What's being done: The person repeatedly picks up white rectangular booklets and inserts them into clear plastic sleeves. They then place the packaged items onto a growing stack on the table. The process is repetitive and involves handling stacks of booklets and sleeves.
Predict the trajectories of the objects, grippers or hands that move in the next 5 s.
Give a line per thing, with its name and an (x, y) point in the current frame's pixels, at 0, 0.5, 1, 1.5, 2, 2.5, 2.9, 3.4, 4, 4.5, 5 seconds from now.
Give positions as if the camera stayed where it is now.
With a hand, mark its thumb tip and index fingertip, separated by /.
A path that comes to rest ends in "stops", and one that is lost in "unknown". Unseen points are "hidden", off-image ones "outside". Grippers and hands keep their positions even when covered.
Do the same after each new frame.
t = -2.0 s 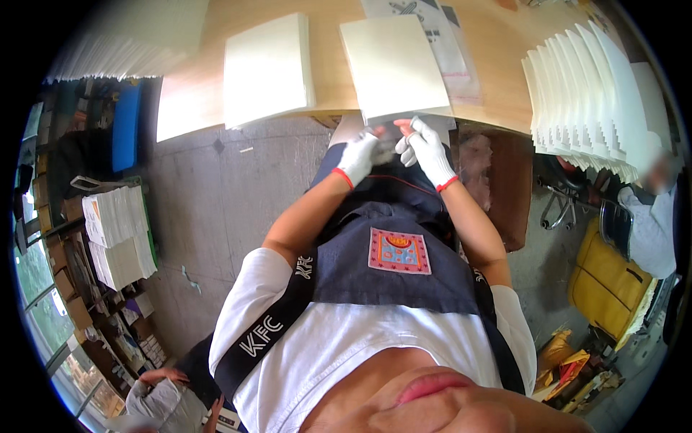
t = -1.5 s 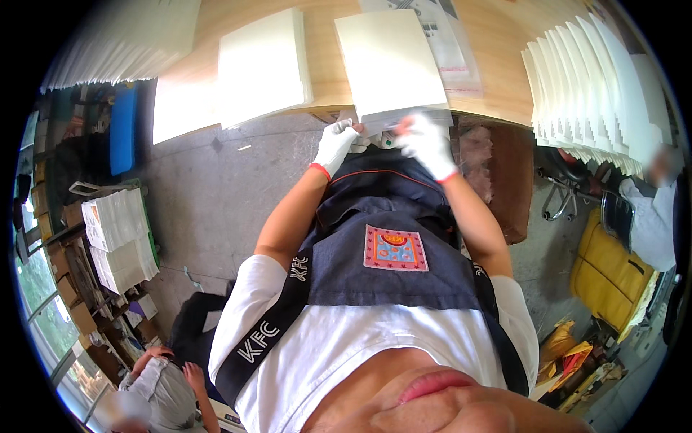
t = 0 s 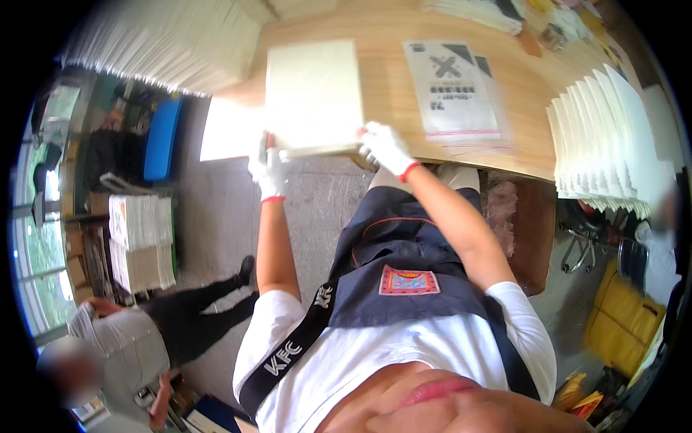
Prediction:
white booklet: (630, 132) (630, 132) (633, 124) (634, 148) (641, 147) (468, 119) (458, 127) (467, 133) (472, 188) (474, 158) (471, 170)
left hand: (271, 142)/(266, 133) (286, 157)/(276, 143) (409, 154)/(415, 148) (405, 164)/(412, 158) (442, 134)/(451, 122) (416, 103)/(410, 91) (417, 119)/(412, 107) (428, 122)/(419, 110) (419, 122)/(427, 113) (418, 112)/(433, 108) (433, 148)/(413, 125)
right hand: (360, 134)/(357, 139) (574, 178)/(579, 174) (628, 183)/(633, 177) (626, 220)/(637, 223) (651, 192)/(647, 195) (520, 155)/(527, 162) (504, 146)/(512, 141) (507, 177)/(504, 180) (522, 212)/(515, 200) (507, 197)/(507, 191) (503, 211)/(500, 205)

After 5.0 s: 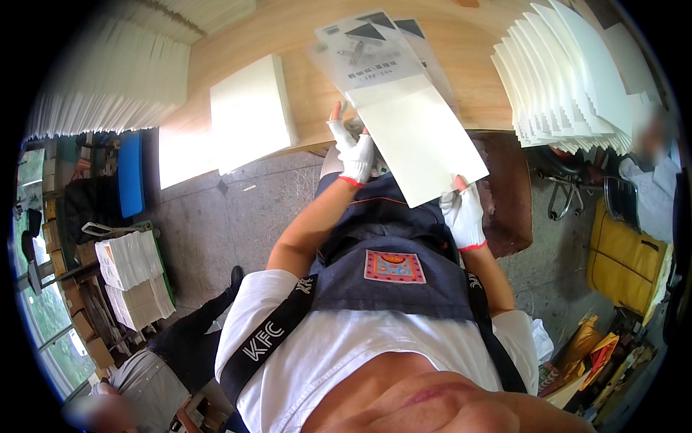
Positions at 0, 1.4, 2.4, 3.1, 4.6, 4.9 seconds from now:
white booklet: (418, 139) (364, 99) (360, 99) (249, 112) stops
clear printed plastic sleeve: (370, 63) (366, 104) (359, 99) (249, 112) stops
white booklet: (596, 67) (596, 67) (596, 67) (596, 67) (601, 89) (602, 88)
left hand: (371, 124)/(346, 106) (339, 163)/(342, 163) (321, 140)/(322, 137) (218, 175)/(210, 166) (358, 113)/(366, 99) (352, 107)/(362, 96)
right hand: (460, 175)/(455, 169) (488, 152)/(486, 154) (411, 135)/(406, 136) (409, 112)/(398, 115) (626, 114)/(616, 105) (627, 114)/(617, 104)

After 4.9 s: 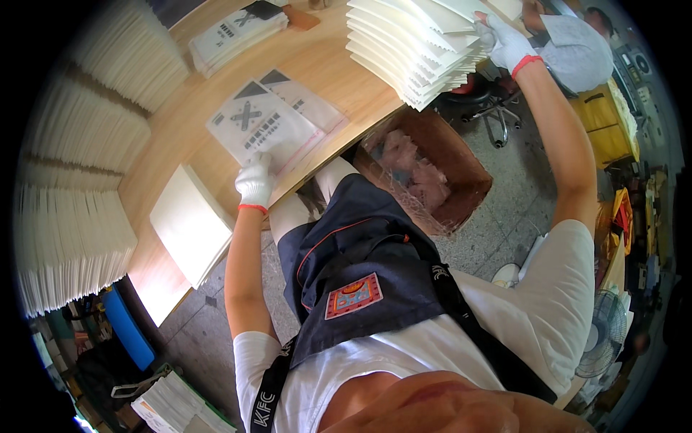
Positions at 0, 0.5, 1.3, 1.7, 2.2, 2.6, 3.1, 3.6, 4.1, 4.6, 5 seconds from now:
white booklet: (450, 11) (455, 12) outside (327, 164) (329, 159) (315, 160) (313, 180) (264, 158) (267, 158) (265, 166) (264, 171)
clear printed plastic sleeve: (263, 129) (263, 129) (263, 129) (246, 128) (244, 132) (241, 132) (258, 139) (262, 163) (268, 163) (265, 170) (262, 172)
left hand: (267, 173)/(270, 159) (267, 176)/(271, 161) (267, 169)/(268, 157) (264, 170)/(266, 155) (257, 171)/(262, 154) (270, 178)/(250, 168) (321, 199)/(324, 193) (304, 208)/(306, 202) (282, 221)/(287, 219) (280, 227)/(278, 223) (262, 222)/(262, 225)
right hand: (484, 12)/(470, 12) (482, 13)/(468, 14) outside (405, 157)/(389, 144) (377, 185)/(375, 181) (355, 194)/(351, 190) (345, 216)/(341, 212) (300, 187)/(305, 196) (309, 201)/(306, 201) (345, 172)/(330, 162) (323, 159)/(333, 156)

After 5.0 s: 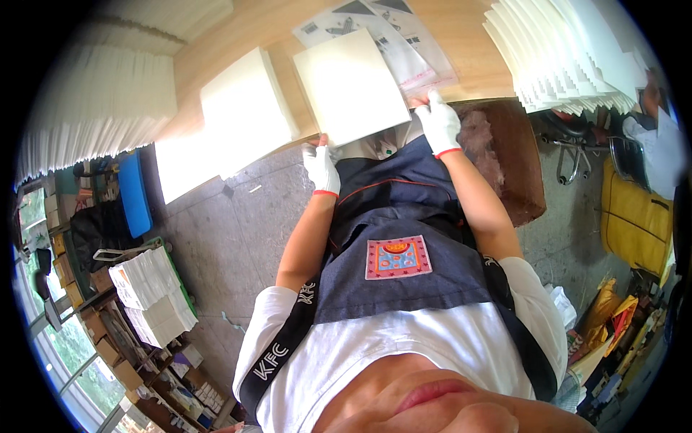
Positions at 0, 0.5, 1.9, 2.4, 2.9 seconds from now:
white booklet: (350, 88) (251, 93) (243, 113) stops
clear printed plastic sleeve: (350, 88) (251, 93) (243, 113) stops
white booklet: (595, 38) (595, 38) (602, 31) (599, 52) (462, 43)
left hand: (323, 137)/(321, 140) (229, 155)/(227, 149) (314, 158)/(315, 147) (367, 125)/(374, 118) (364, 49)/(352, 23)
right hand: (415, 105)/(425, 108) (324, 116)/(323, 118) (624, 85)/(628, 78) (631, 108)/(624, 97) (552, 82)/(549, 86)

